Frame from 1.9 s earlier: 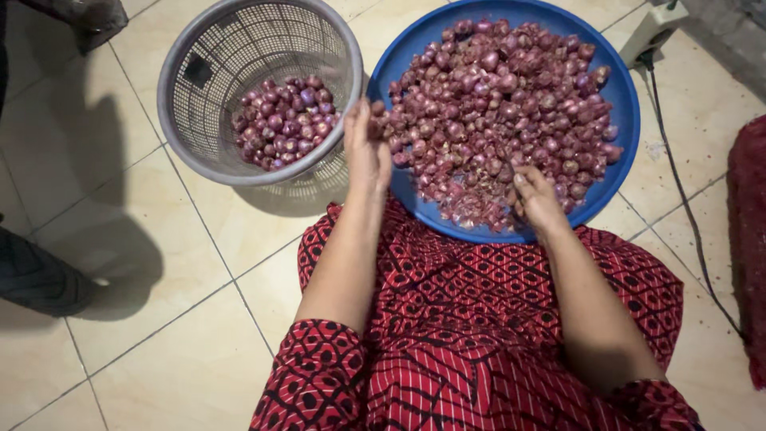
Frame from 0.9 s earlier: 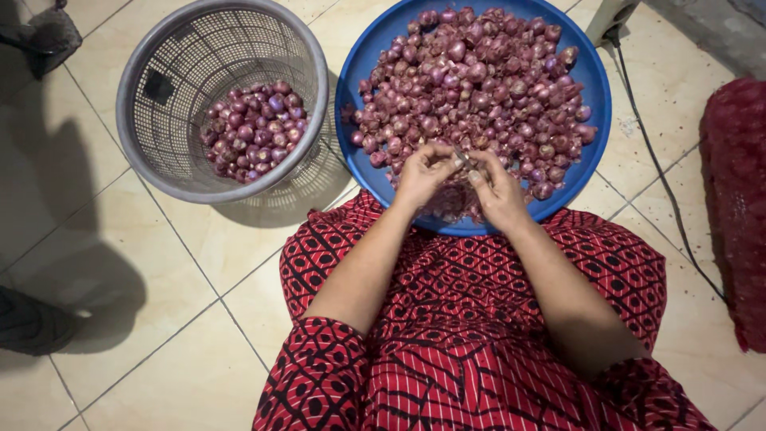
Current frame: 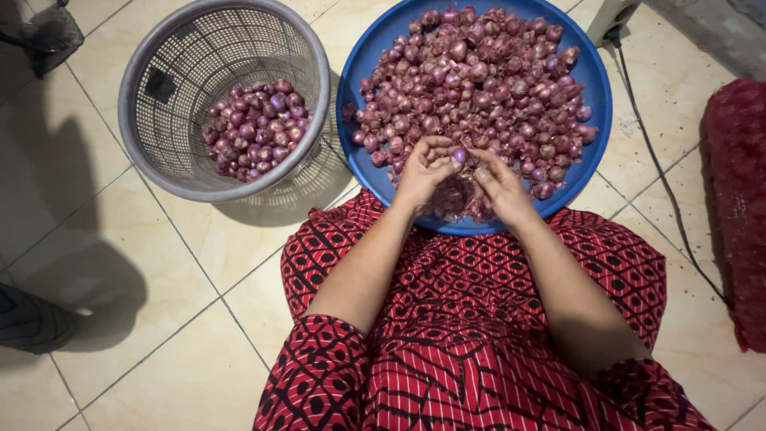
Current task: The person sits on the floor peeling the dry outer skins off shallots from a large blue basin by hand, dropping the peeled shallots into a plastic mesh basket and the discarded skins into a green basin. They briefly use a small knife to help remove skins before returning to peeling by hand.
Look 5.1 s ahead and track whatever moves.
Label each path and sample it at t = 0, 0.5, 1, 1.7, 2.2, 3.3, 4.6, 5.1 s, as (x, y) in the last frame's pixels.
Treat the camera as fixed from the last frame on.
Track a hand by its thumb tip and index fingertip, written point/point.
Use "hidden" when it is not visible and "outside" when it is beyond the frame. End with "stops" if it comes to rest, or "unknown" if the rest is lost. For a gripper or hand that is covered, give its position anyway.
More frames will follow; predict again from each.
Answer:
small knife with green handle: hidden hidden (479, 165) (490, 188) (491, 187) (525, 149) (485, 163) (500, 164)
left hand: (456, 162)/(448, 140) (458, 165)/(449, 146) (459, 169)/(452, 147) (459, 167)/(451, 147) (460, 164)/(455, 148) (405, 131)/(393, 118) (475, 163)/(467, 151) (480, 177)/(476, 159)
right hand: (477, 170)/(471, 151) (478, 170)/(471, 149) (481, 170)/(476, 151) (484, 169)/(474, 152) (489, 167)/(476, 156) (516, 156)/(519, 136) (489, 175)/(492, 160) (505, 163)/(491, 162)

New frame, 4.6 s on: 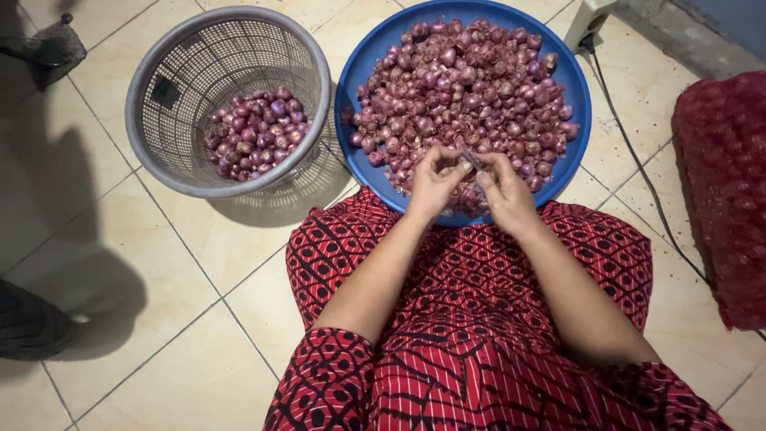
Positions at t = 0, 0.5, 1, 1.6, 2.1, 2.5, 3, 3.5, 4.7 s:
small knife with green handle: (476, 165) (490, 167) (493, 184) (474, 175) (478, 171) (462, 173) (485, 166) (502, 161) hidden
shallot: (464, 162) (464, 174) (462, 185) (461, 175) (460, 171) (450, 174) (381, 142) hidden hidden
left hand: (466, 166)/(458, 155) (471, 180)/(467, 163) (471, 192)/(467, 174) (460, 180)/(451, 163) (456, 178)/(450, 158) (448, 180)/(443, 166) (389, 139)/(381, 129) (433, 180)/(424, 159) (454, 162)/(455, 150)
right hand: (480, 176)/(482, 163) (494, 166)/(482, 165) (474, 179)/(477, 174) (475, 183)/(470, 169) (480, 178)/(472, 162) (468, 184)/(461, 166) (513, 155)/(514, 143) (486, 153)/(480, 147) (479, 171)/(476, 152)

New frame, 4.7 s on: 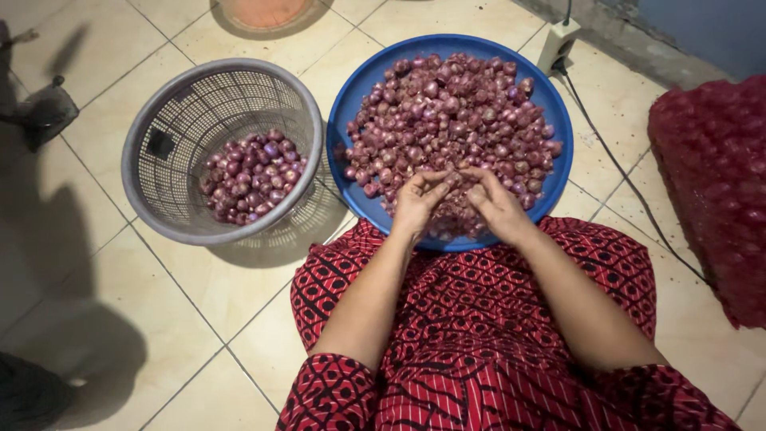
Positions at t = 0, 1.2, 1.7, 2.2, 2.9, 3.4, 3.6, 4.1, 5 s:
small knife with green handle: hidden (468, 185) (472, 187) (480, 192) (473, 189) (498, 172) (492, 173) (478, 175) (459, 171)
shallot: (454, 177) (458, 189) (458, 187) (458, 181) (457, 187) (356, 165) hidden hidden hidden
left hand: (445, 186)/(445, 174) (456, 195)/(449, 178) (458, 196)/(448, 179) (455, 193)/(453, 172) (454, 197)/(452, 182) (362, 169)/(352, 161) (334, 159)/(299, 154) (455, 186)/(447, 163) (449, 173)/(448, 159)
right hand: (471, 193)/(466, 174) (476, 193)/(467, 180) (478, 195)/(468, 183) (482, 190)/(469, 172) (480, 193)/(469, 185) (484, 174)/(493, 158) (466, 191)/(471, 168) (459, 177)/(460, 168) (465, 181)/(460, 166)

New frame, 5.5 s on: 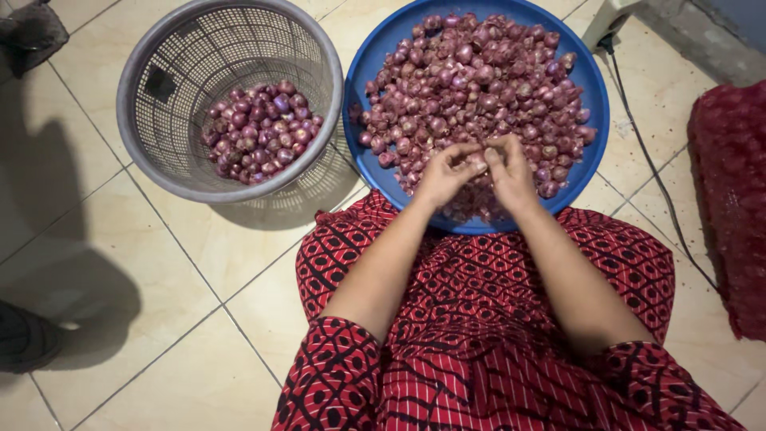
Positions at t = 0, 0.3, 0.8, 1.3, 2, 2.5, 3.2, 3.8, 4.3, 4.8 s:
small knife with green handle: (481, 151) (484, 152) (487, 155) (481, 157) (506, 149) (478, 151) (487, 151) (489, 150) (486, 154) (481, 149)
shallot: (481, 158) (482, 158) (479, 152) (474, 156) (473, 161) (469, 152) stops
left hand: (478, 160)/(477, 144) (472, 153)/(478, 150) (470, 155)/(471, 144) (468, 156)/(468, 153) (473, 162)/(469, 157) (461, 149)/(456, 147) (465, 152)/(464, 136) stops
right hand: (489, 151)/(491, 143) (486, 162)/(490, 154) (491, 167)/(489, 144) (485, 165)/(484, 155) (489, 157)/(491, 157) (485, 166)/(484, 143) (492, 158)/(485, 141) (497, 158)/(487, 143) (490, 162)/(481, 142) (488, 160)/(481, 141)

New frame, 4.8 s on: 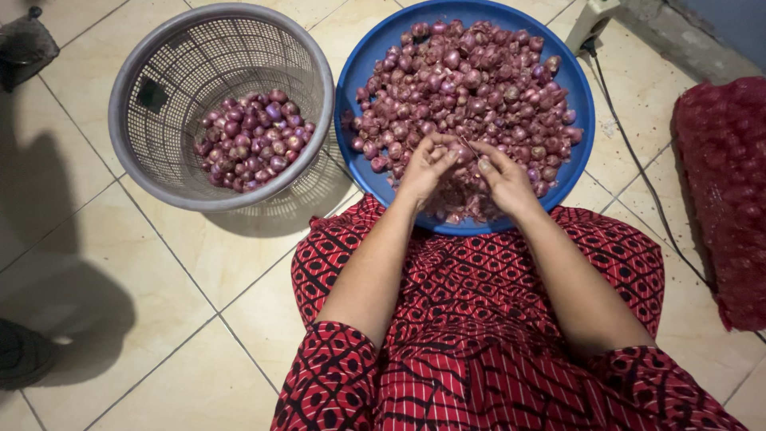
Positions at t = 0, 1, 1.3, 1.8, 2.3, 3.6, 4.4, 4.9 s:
small knife with green handle: (472, 152) (488, 157) (483, 158) (477, 158) (470, 158) (403, 142) (388, 115) (386, 78)
shallot: (460, 151) (467, 168) (382, 130) hidden hidden hidden hidden hidden
left hand: (454, 152)/(453, 138) (472, 172)/(466, 156) (400, 134)/(380, 124) (432, 165)/(419, 142) (468, 199)/(465, 184) (403, 174)/(405, 166) (404, 156)/(395, 152) (412, 130)/(401, 122)
right hand: (479, 162)/(472, 144) (478, 163)/(482, 162) (499, 176)/(506, 166) (460, 198)/(472, 177) (461, 154)/(453, 154) (421, 198)/(421, 172) outside outside

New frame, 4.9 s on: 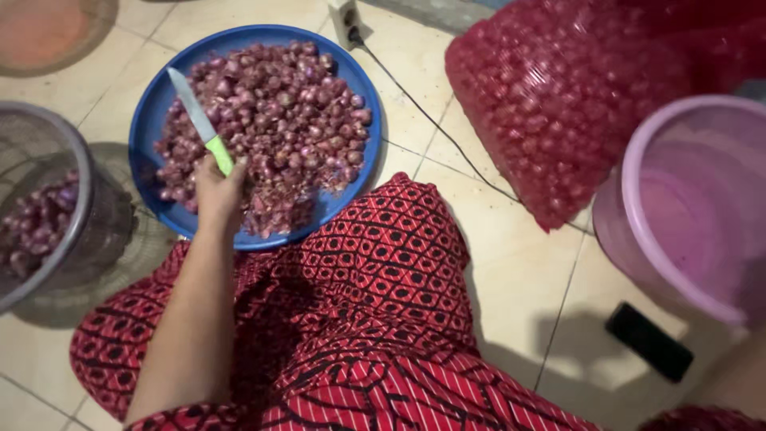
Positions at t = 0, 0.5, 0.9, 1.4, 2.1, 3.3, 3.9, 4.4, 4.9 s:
small knife with green handle: (201, 122) (210, 135) (193, 150) (215, 135) (202, 137) (202, 156) (202, 153) (247, 144) (283, 154)
red mesh bag of shallot skins: hidden hidden hidden outside outside outside (754, 218) (717, 190) (717, 190)
green plastic basin: hidden hidden hidden outside outside outside outside (752, 229) (660, 44)
left hand: (250, 160)/(239, 157) (246, 168)/(239, 169) (231, 181)/(229, 186) (248, 169)/(243, 171) (241, 169)/(233, 165) (238, 186)/(233, 189) (243, 182)/(236, 187) (280, 177)/(273, 176) (309, 178)/(307, 178)
right hand: (716, 235)/(728, 242) (740, 207)/outside (756, 280)/outside (742, 401)/outside outside outside outside unknown

